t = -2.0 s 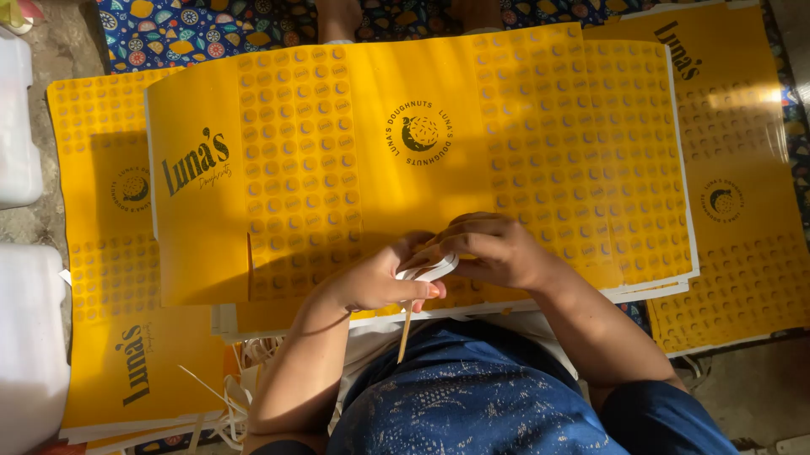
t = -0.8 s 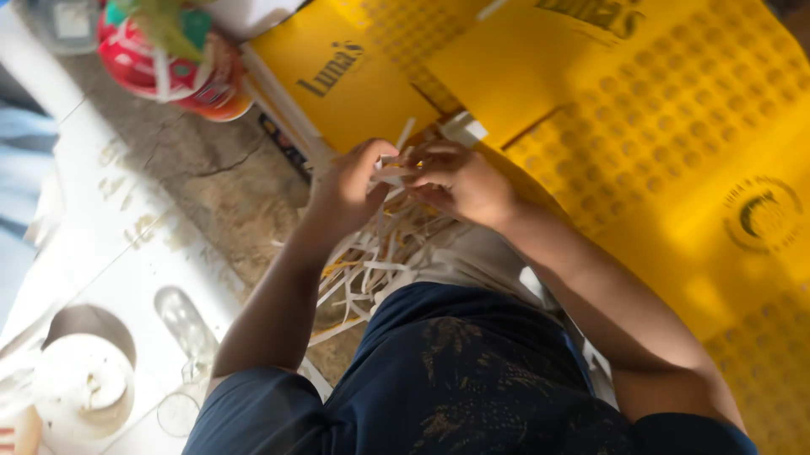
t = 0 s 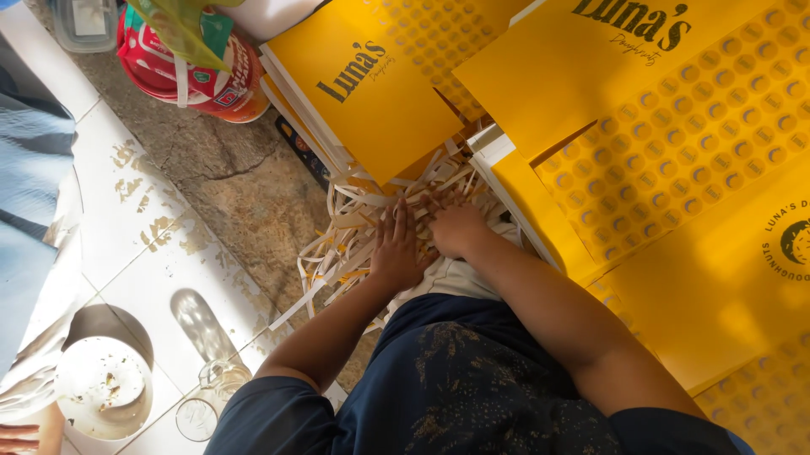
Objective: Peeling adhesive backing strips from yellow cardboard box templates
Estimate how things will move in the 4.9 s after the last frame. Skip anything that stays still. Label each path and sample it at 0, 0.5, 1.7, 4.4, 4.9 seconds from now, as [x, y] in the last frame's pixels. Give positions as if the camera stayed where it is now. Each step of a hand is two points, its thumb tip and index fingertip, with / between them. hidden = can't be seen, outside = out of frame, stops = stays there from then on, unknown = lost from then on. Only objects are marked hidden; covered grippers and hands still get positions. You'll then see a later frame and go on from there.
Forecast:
yellow cardboard box template: [718, 202] [718, 202] [745, 195] outside outside
left hand: [441, 256]/[411, 209] [450, 265]/[413, 201] [678, 277]/[714, 216] unknown
right hand: [425, 227]/[437, 237] [430, 240]/[433, 227] outside outside outside

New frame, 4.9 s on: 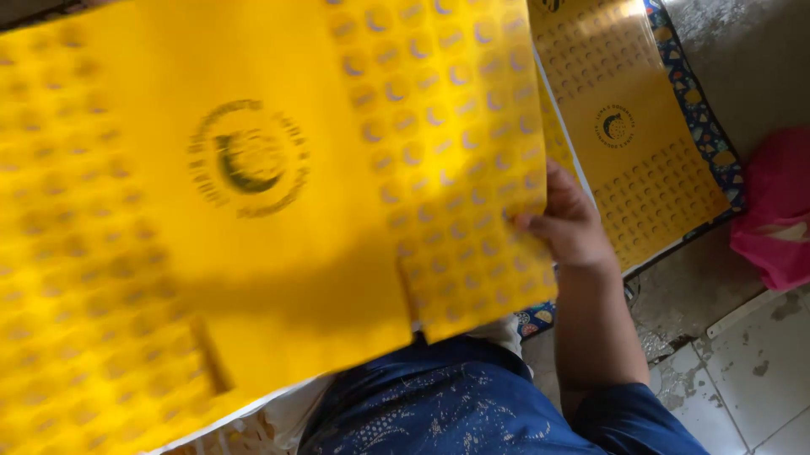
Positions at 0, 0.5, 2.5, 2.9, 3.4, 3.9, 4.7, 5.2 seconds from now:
yellow cardboard box template: [190, 209] [323, 215] outside [38, 365] [48, 355] outside stops
yellow cardboard box template: hidden hidden [376, 169] [376, 169] [376, 169] [376, 169] [376, 169] [391, 189]
right hand: [513, 220]/[522, 159] [559, 194]/[551, 183] outside outside outside [323, 147]/[293, 117] [393, 165]/[371, 123] [282, 152]/[246, 107]

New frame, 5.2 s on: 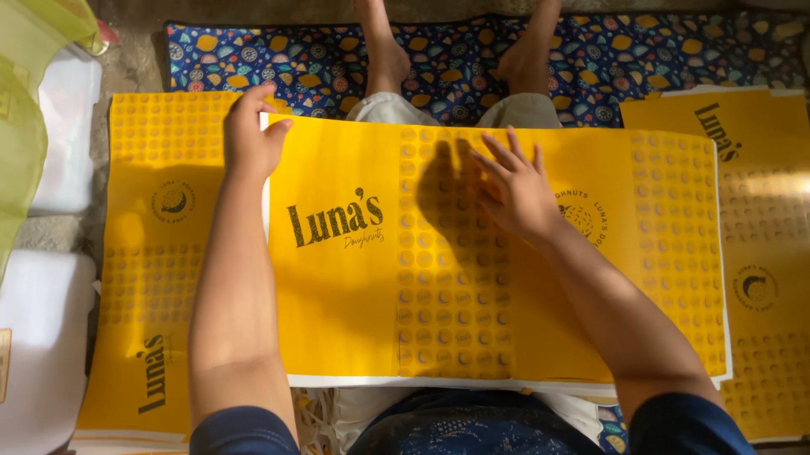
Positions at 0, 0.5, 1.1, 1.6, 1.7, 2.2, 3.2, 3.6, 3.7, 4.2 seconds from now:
yellow cardboard box template: [504, 253] [503, 252] [502, 243] [501, 248] [502, 248] [506, 248] [507, 247] [514, 248] stops
long white and yellow paper strip: hidden [247, 217] [236, 233] [237, 240] [236, 248] [245, 259] [266, 165] [255, 249] [255, 258] [255, 300]
left hand: [291, 122]/[273, 89] [264, 145]/[264, 146] [236, 142]/[232, 170] [241, 152]/[233, 183] [252, 162]/[239, 195] [260, 188]/[261, 217] [267, 180]/[289, 188] [258, 212]/[261, 210] [262, 237]/[259, 229] [258, 339]/[249, 318]
right hand: [477, 195]/[470, 153] [451, 150]/[449, 118] [449, 138]/[451, 113] [380, 165]/[377, 111] [352, 171]/[343, 116] [328, 184]/[336, 134] [332, 177]/[333, 160] [293, 229]/[299, 177] [292, 230]/[300, 180] [309, 230]/[305, 182]

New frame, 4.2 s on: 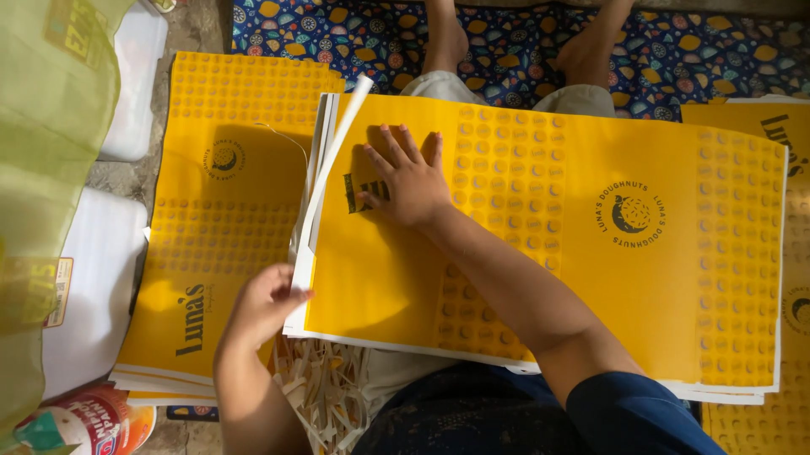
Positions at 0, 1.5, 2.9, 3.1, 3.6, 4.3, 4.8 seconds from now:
yellow cardboard box template: [557, 240] [577, 242] [523, 232] [516, 232] [487, 212] [440, 207] [432, 202]
long white and yellow paper strip: [305, 259] [439, 430] [468, 382] [469, 370] [515, 377] [533, 340] [520, 337]
left hand: [305, 296]/[297, 276] [478, 334]/[489, 328] [410, 323]/[431, 315] [401, 335]/[423, 316] [510, 348]/[513, 291] [489, 315]/[477, 274] [533, 318]/[529, 269]
right hand: [366, 195]/[367, 147] [506, 369]/[515, 338] [583, 363]/[587, 339] [605, 361]/[615, 344] [582, 368]/[570, 348] [664, 325]/[677, 296] [634, 311]/[639, 299]

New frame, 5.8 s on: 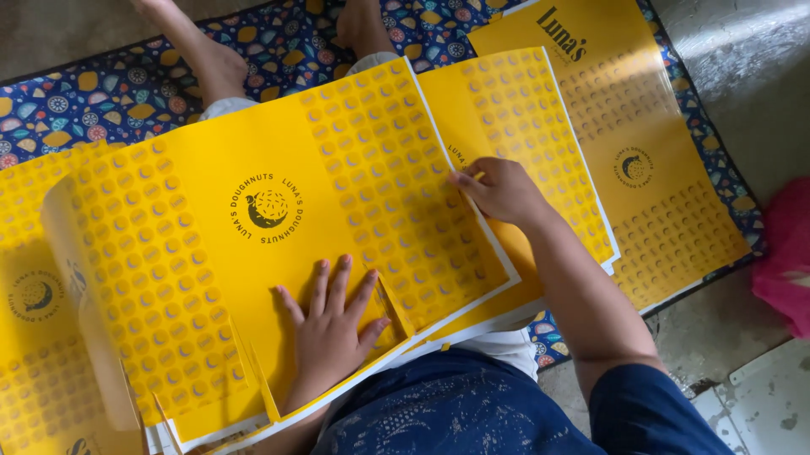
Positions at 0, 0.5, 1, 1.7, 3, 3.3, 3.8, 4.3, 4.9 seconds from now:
long white and yellow paper strip: [415, 339] [413, 339] [424, 327] [411, 291] [402, 350] [375, 326] [368, 252] [262, 292] [305, 298]
left hand: [388, 319]/[375, 272] [386, 318]/[372, 271] [386, 318]/[371, 271] [387, 349]/[366, 277] [342, 323]/[270, 289] [437, 370]/[439, 320] [320, 297]/[313, 274] [153, 262]/[114, 249] [293, 274]/[225, 253]
right hand: [451, 177]/[467, 188] [445, 153]/[458, 163] [419, 110]/[443, 105] [484, 20]/[487, 38] [405, 281]/[407, 277] [387, 259]/[376, 246] [532, 177]/[522, 164] [430, 341]/[426, 336] [371, 342]/[381, 235]

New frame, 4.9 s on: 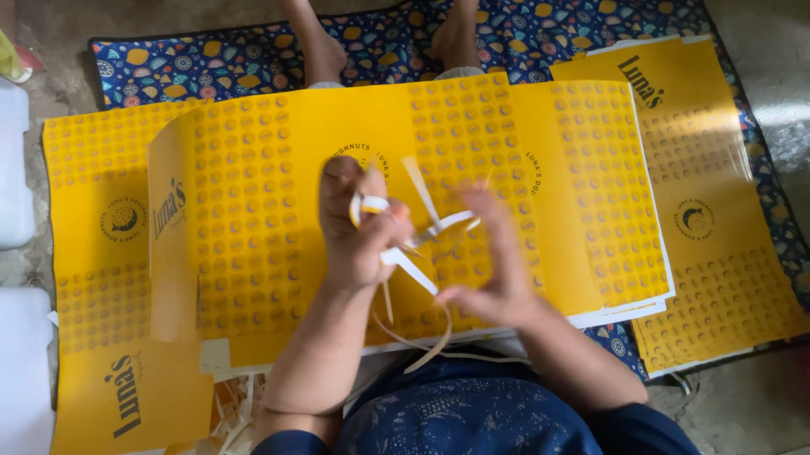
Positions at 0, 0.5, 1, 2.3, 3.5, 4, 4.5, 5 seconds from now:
long white and yellow paper strip: [399, 240] [402, 258] [387, 262] [437, 309] [221, 407] outside hidden hidden
left hand: [398, 213]/[352, 181] [351, 201]/[335, 185] [338, 217]/[327, 196] [422, 244]/[446, 251] outside/[158, 370] outside outside/[270, 449] [271, 450]/[216, 372]
right hand: [440, 297]/[470, 203] [444, 304]/[451, 255] [403, 300]/[418, 286] [458, 361]/[426, 309] [294, 374]/[261, 347] outside outside/[259, 434] [351, 345]/[332, 332]

